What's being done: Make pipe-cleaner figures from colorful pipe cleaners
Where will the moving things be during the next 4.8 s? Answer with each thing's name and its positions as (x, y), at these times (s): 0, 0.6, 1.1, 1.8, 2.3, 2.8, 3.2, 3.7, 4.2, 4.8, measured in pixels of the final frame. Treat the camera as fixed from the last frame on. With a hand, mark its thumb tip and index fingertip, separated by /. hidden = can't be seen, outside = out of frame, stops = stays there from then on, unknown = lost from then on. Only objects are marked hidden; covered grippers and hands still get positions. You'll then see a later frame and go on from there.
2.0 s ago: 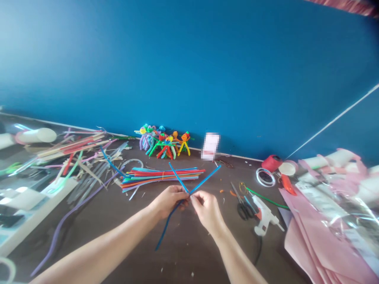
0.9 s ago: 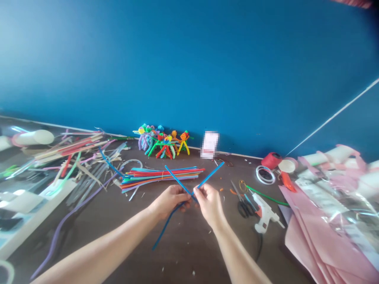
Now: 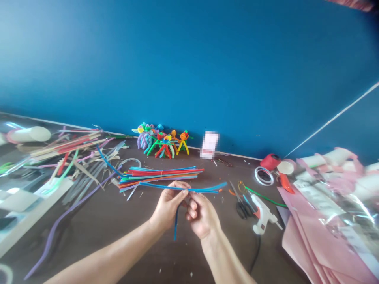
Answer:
blue pipe cleaners twisted together: (186, 190) (190, 193) (192, 206) (187, 206) (191, 202) (191, 191) (192, 192) (194, 194) stops
left hand: (189, 190)/(186, 191) (187, 194)/(189, 196) (190, 206)/(189, 205) (187, 209)/(185, 212) (192, 202)/(190, 203) (192, 187)/(191, 193) (193, 186)/(191, 193) (195, 196)/(194, 200) stops
right hand: (192, 190)/(193, 199) (196, 195)/(191, 196) (193, 195)/(197, 202) (188, 206)/(190, 214) (193, 197)/(192, 207) (192, 194)/(194, 196) (193, 192)/(196, 195) (197, 190)/(196, 191) (195, 190)/(196, 194) (197, 191)/(199, 196)

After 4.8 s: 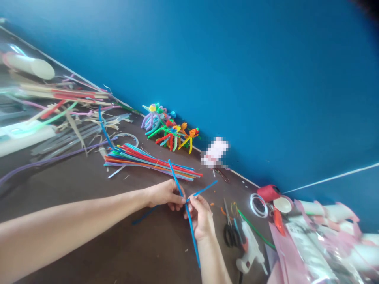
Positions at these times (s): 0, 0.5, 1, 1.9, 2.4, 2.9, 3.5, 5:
blue pipe cleaners twisted together: (186, 201) (187, 201) (186, 197) (190, 200) (191, 201) (193, 195) (192, 194) (189, 198)
left hand: (188, 203)/(185, 204) (187, 197)/(187, 201) (186, 192)/(185, 196) (183, 185)/(186, 194) (183, 207)/(185, 205) (185, 194)/(184, 195) (184, 192)/(179, 197) (187, 224)/(192, 182)
right hand: (192, 196)/(192, 203) (193, 195)/(193, 203) (186, 200)/(188, 203) (190, 202)/(192, 206) (195, 200)/(196, 204) (199, 200)/(193, 203) (197, 203)/(195, 205) (194, 205)/(185, 210)

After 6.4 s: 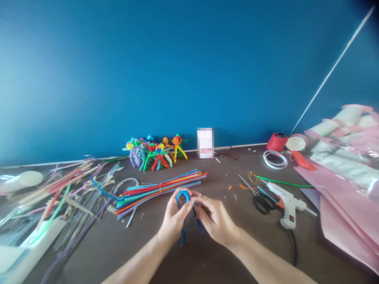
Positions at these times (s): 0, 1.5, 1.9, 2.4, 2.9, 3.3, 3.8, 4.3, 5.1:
blue pipe cleaners twisted together: (187, 201) (196, 206) (193, 209) (196, 211) (198, 202) (198, 202) (196, 202) (195, 199) (199, 201)
left hand: (193, 200)/(191, 195) (202, 208)/(198, 213) (200, 215)/(198, 218) (198, 221)/(190, 230) (197, 206)/(202, 208) (197, 204)/(199, 211) (195, 200)/(197, 210) (193, 199)/(196, 209) (196, 205)/(200, 214)
right hand: (197, 208)/(189, 202) (203, 197)/(199, 191) (199, 204)/(193, 198) (196, 212)/(192, 206) (200, 202)/(199, 197) (199, 203)/(197, 194) (201, 198)/(198, 190) (200, 201)/(196, 192) (203, 199)/(196, 195)

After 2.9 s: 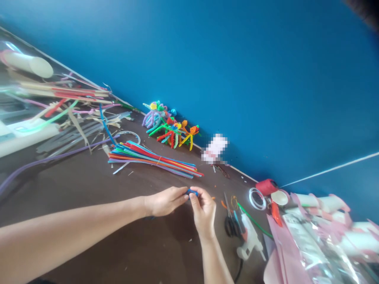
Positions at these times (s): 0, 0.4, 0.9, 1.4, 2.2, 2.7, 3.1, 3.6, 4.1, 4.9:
left hand: (190, 197)/(190, 201) (190, 195)/(186, 202) (192, 192)/(187, 200) (192, 190)/(186, 199) (191, 197)/(187, 205) (191, 198)/(188, 207) (192, 197)/(191, 205) (192, 196)/(187, 204) (191, 194)/(187, 201) (187, 189)/(183, 198)
right hand: (192, 195)/(191, 190) (190, 195)/(191, 187) (194, 192)/(193, 184) (193, 194)/(192, 185) (195, 195)/(191, 188) (193, 194)/(189, 194) (192, 194)/(190, 193) (192, 193)/(191, 194) (195, 193)/(193, 198) (196, 191)/(194, 194)

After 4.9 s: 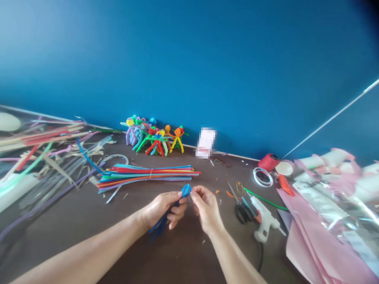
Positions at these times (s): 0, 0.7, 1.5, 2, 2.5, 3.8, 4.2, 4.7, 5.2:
right hand: (192, 192)/(192, 196) (190, 193)/(190, 198) (187, 197)/(186, 192) (187, 198)/(186, 193) (193, 194)/(190, 183) (189, 198)/(188, 192) (191, 195)/(190, 193) (190, 196)/(189, 194) (187, 195)/(186, 195)

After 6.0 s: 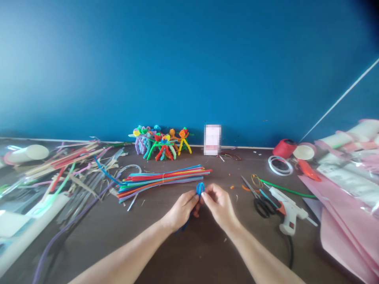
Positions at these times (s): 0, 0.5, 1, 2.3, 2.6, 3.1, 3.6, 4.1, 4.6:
blue pipe cleaners twisted together: (200, 190) (199, 191) (201, 195) (200, 192) (200, 192) (200, 192) (201, 194) (187, 189) (194, 194)
left hand: (200, 195)/(200, 205) (200, 195)/(199, 204) (200, 197)/(200, 205) (200, 199)/(200, 209) (198, 196)/(198, 207) (197, 200)/(199, 207) (198, 201)/(199, 209) (185, 182)/(189, 187) (192, 190)/(200, 193)
right hand: (203, 193)/(205, 199) (206, 192)/(205, 183) (205, 193)/(205, 194) (205, 192)/(205, 197) (205, 191)/(205, 196) (202, 194)/(202, 200) (204, 195)/(204, 202) (198, 196)/(195, 195) (195, 199)/(194, 202)

